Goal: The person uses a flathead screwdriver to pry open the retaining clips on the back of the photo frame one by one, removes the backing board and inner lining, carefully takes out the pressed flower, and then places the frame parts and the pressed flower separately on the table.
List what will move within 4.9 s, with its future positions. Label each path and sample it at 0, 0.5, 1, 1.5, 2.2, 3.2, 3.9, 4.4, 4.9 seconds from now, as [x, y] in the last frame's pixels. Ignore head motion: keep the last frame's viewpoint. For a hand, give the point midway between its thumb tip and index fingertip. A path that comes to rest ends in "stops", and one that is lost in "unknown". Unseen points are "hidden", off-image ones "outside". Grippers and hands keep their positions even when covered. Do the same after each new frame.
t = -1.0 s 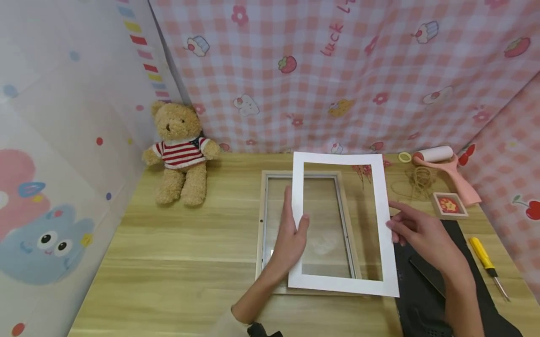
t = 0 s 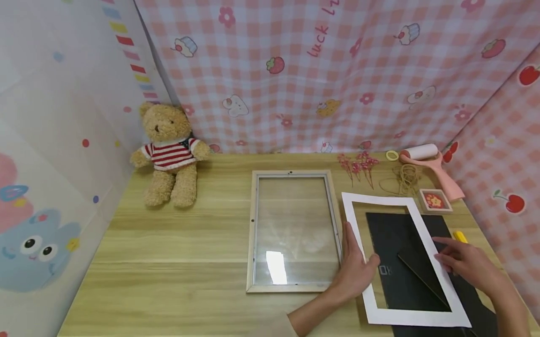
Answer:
left hand: [357, 232] [366, 238] [358, 239] [257, 207] [255, 209] [250, 205] [257, 204] [260, 209] [260, 213]
right hand: [426, 244] [426, 246] [436, 245] [368, 223] [331, 208] stops

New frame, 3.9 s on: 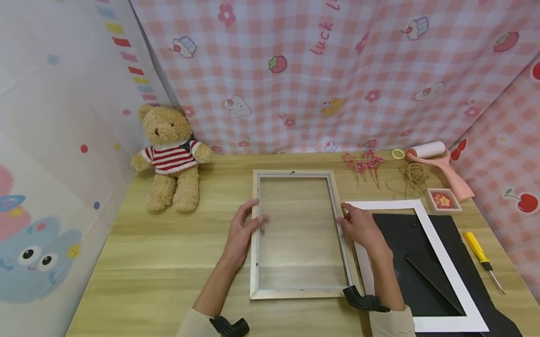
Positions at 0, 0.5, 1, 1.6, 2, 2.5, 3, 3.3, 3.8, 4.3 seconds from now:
clear glass pane: [299, 231] [299, 232] [299, 232] [299, 231] [298, 226] [298, 226] [245, 238] [217, 251] [188, 271] [174, 281]
left hand: [260, 207] [264, 211] [264, 215] [264, 214] [261, 212] [252, 198] [203, 212] [181, 222] [150, 241] [139, 254]
right hand: [335, 210] [335, 211] [335, 211] [335, 212] [333, 211] [335, 209] [289, 221] [264, 234] [234, 253] [216, 270]

